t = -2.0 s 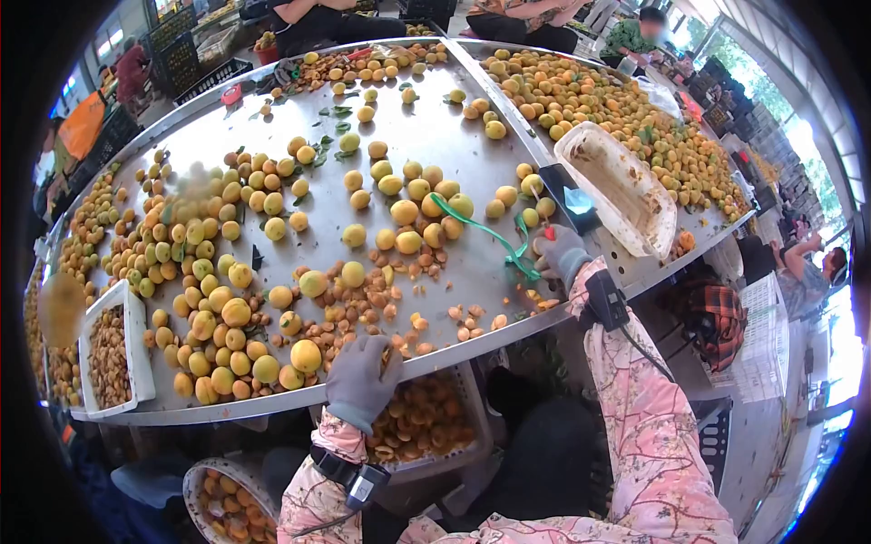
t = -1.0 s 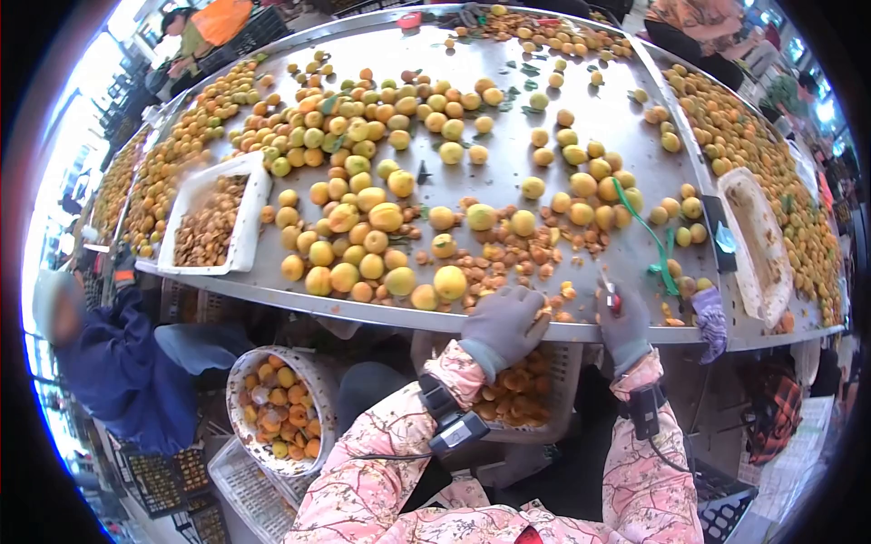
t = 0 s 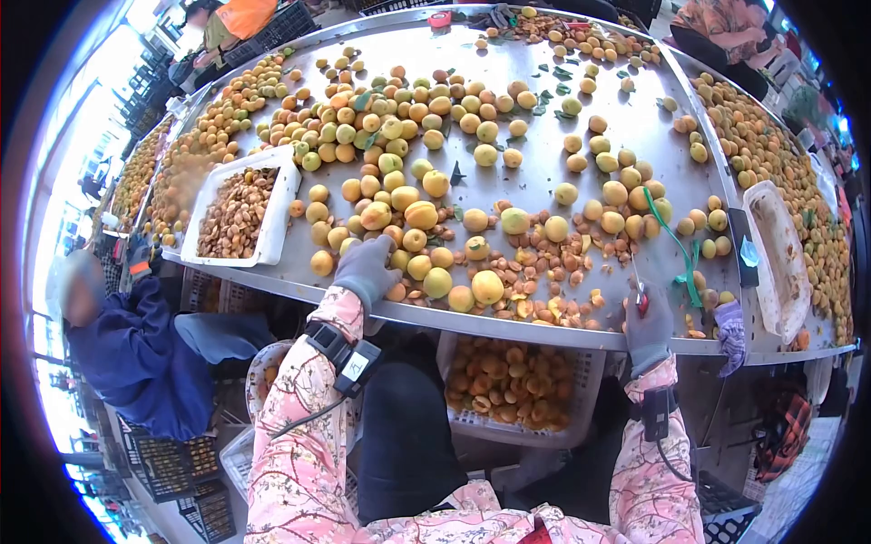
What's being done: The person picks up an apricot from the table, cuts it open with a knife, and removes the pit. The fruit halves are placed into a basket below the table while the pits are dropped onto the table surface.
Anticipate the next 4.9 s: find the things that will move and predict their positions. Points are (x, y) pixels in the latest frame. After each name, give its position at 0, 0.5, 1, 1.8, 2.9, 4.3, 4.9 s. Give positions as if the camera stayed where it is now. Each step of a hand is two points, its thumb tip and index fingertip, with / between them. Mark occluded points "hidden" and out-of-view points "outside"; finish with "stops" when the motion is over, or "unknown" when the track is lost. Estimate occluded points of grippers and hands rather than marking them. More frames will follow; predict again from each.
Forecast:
red-handled curved knife: (641, 298) (641, 299) (641, 299) (612, 312) (588, 318) (583, 330) (585, 333)
left hand: (397, 274)/(390, 250) (401, 269)/(395, 242) (414, 253)/(407, 229) (565, 311)/(568, 277) (577, 304)/(573, 304) (534, 271)/(558, 283) (559, 276)/(581, 274)
right hand: (631, 298)/(639, 285) (630, 301)/(635, 286) (630, 300)/(638, 287) (618, 315)/(596, 295) (603, 310)/(560, 315) (586, 350)/(593, 307) (587, 341)/(590, 300)

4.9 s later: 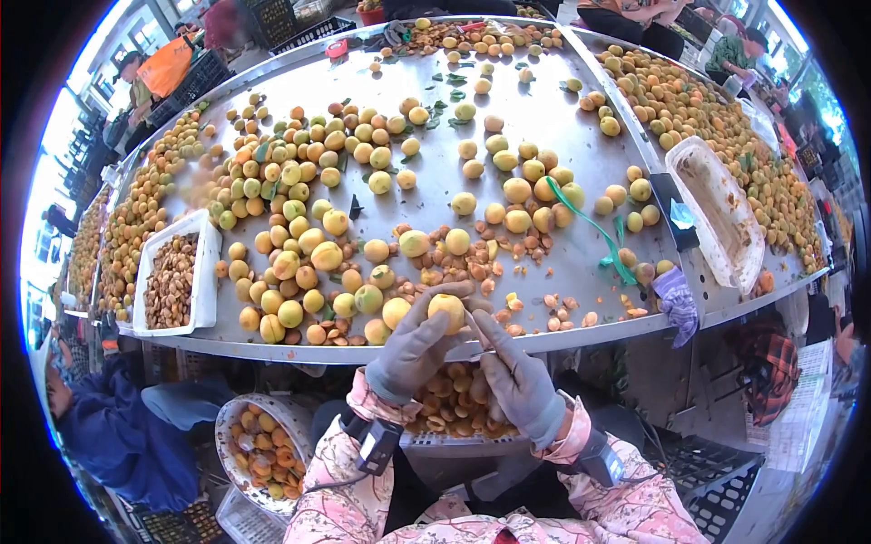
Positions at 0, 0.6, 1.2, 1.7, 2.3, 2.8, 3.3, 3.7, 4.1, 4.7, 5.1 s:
red-handled curved knife: (483, 348) (490, 342) hidden hidden hidden (500, 328) (504, 334) (507, 338) (504, 335) (500, 331) hidden
yellow-orange apricot: (445, 313) (455, 313) (457, 309) (468, 305) (477, 304) (481, 305) (490, 306) (473, 323) (482, 308) (485, 313) (461, 325)
left hand: (435, 299)/(467, 289) (446, 309)/(464, 302) (446, 311)/(465, 297) (459, 305)/(482, 298) (466, 305)/(489, 297) (477, 304)/(490, 300) (484, 310)/(495, 298) (473, 330)/(487, 311) (486, 314)/(480, 294) (476, 314)/(489, 297) (483, 322)/(479, 317)
right hand: (487, 356)/(483, 314) (499, 356)/(488, 319) (485, 355)/(487, 308) (491, 345)/(499, 298) (494, 339)/(504, 297) (500, 342)/(502, 294) (499, 340)/(507, 295) (508, 348)/(496, 300) (486, 341)/(482, 305) (493, 340)/(511, 287) (478, 357)/(484, 308)

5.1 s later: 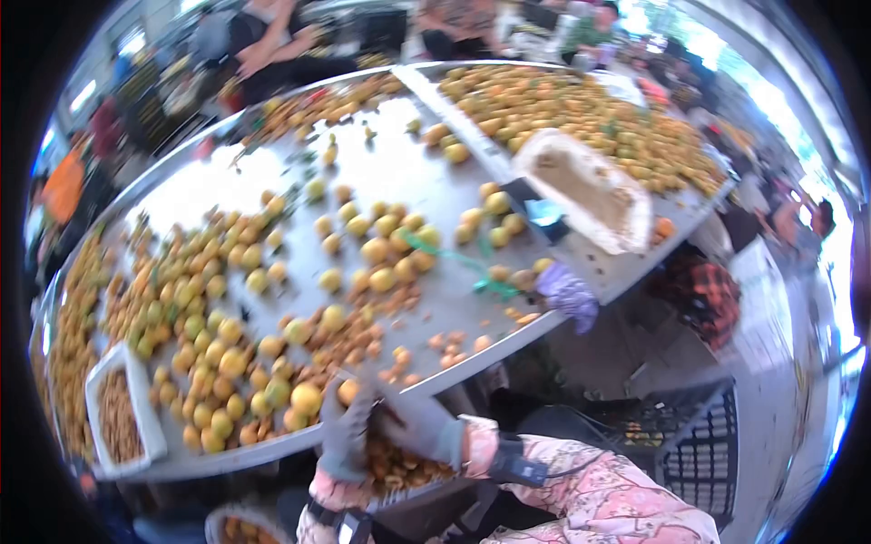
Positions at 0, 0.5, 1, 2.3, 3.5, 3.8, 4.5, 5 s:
red-handled curved knife: hidden hidden hidden (439, 419) (443, 382) (441, 382) (435, 389) (427, 404)
yellow-orange apricot: (351, 393) (377, 391) (382, 394) (399, 371) (400, 403) (389, 402) (357, 397) (361, 398)
left hand: (367, 385)/(365, 380) (389, 399)/(375, 385) (399, 400)/(385, 381) (387, 412)/(390, 392) (396, 402)/(412, 392) (396, 403)/(405, 390) (346, 386)/(359, 377) (377, 397)/(369, 385)
right hand: (379, 415)/(367, 371) (389, 420)/(370, 368) (391, 419)/(370, 377) (409, 388)/(386, 350) (437, 356)/(452, 305) (428, 367)/(439, 315) (404, 387)/(387, 378) (393, 408)/(380, 394)

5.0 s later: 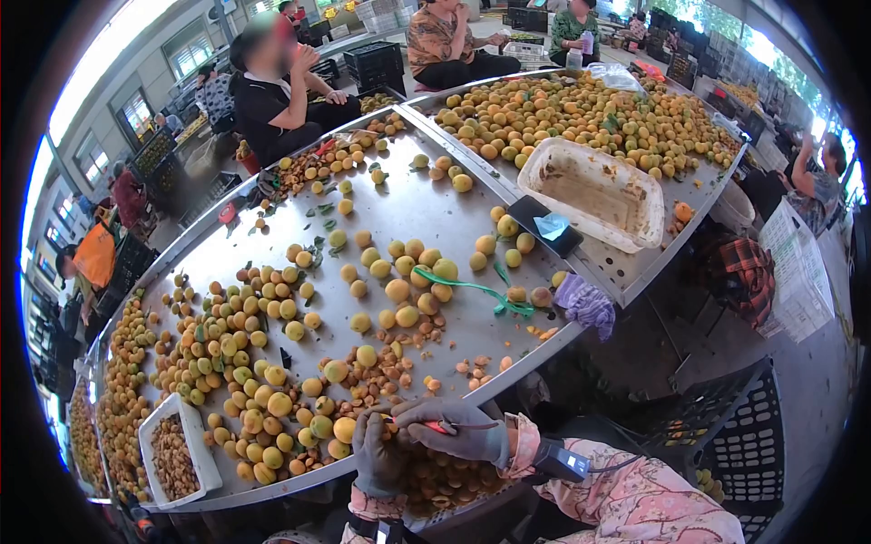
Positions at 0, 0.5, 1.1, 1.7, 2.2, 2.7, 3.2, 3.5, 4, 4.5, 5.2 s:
red-handled curved knife: (444, 427) (445, 422) (442, 424) (441, 424) (439, 425) (510, 402) (638, 454) (650, 459) (644, 476) (645, 488) (554, 502)
yellow-orange apricot: (386, 426) (388, 426) (385, 427) (382, 424) (380, 422) (418, 477) (494, 525) (490, 533) (481, 531) (483, 534) (477, 537)
left hand: (401, 423)/(393, 413) (389, 419)/(395, 412) (375, 416)/(388, 407) (376, 415)/(387, 405) (376, 415)/(386, 405) (403, 472)/(407, 463) (492, 518)/(494, 511) (485, 526)/(486, 520) (470, 523)/(479, 522) (471, 527)/(482, 526) (467, 532)/(479, 526)
right hand: (413, 432)/(401, 421) (413, 428)/(403, 418) (411, 429)/(402, 417) (412, 430)/(400, 417) (411, 432)/(401, 417) (482, 394)/(464, 390) (633, 442)/(608, 437) (647, 450)/(621, 443) (640, 465)/(615, 462) (640, 480)/(615, 475) (539, 502)/(520, 505)

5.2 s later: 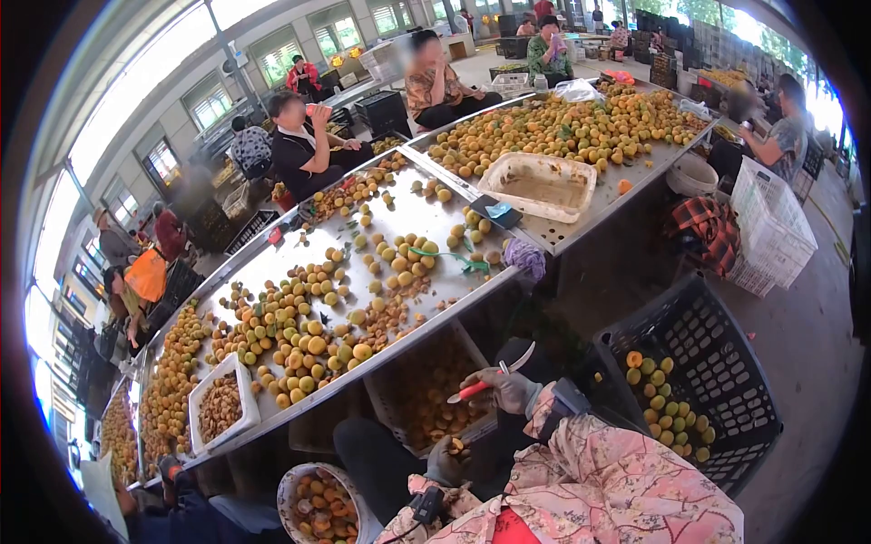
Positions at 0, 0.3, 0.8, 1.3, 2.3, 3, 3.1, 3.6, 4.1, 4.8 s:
red-handled curved knife: (494, 378) (492, 380) (489, 383) (488, 385) (488, 387) (488, 388) (489, 386) (490, 376) (508, 347) (572, 290)
right hand: (480, 373)/(468, 379) (481, 374)/(467, 379) (478, 378)/(463, 386) (476, 380)/(463, 391) (475, 383)/(463, 394) (476, 385)/(464, 394) (475, 383)/(463, 394) (476, 369)/(463, 376) (494, 334)/(482, 340) (565, 273)/(552, 270)

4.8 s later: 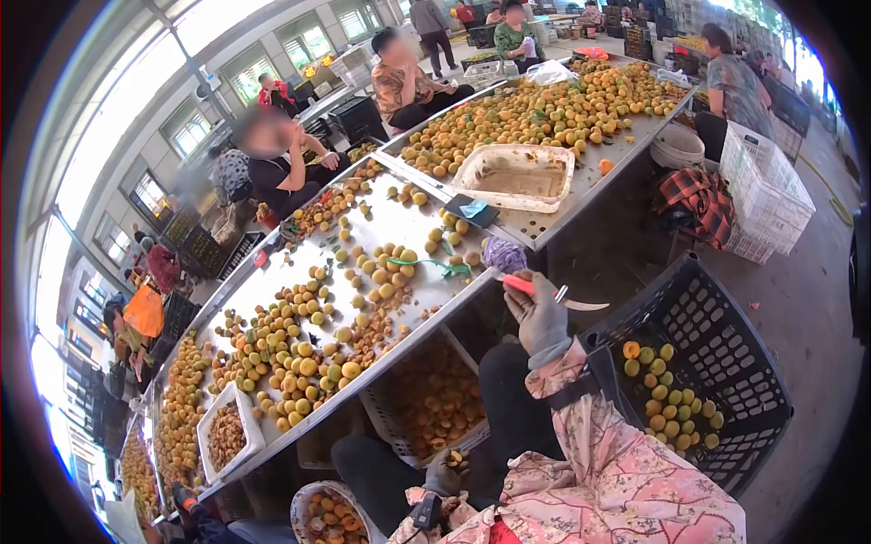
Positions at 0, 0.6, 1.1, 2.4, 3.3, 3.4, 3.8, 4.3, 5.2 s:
red-handled curved knife: (548, 292) (507, 317) (468, 401) hidden (466, 405) stops
left hand: (452, 450)/(455, 454) (448, 449)/(457, 451) (447, 450)/(457, 448) (439, 445)/(458, 447) (438, 446)/(457, 448) (439, 446)/(457, 448) (439, 446)/(458, 448) (438, 445)/(458, 448) (429, 442)/(449, 442)
right hand: (539, 275)/(525, 273) (492, 304)/(476, 305) (452, 400)/(443, 412) unknown

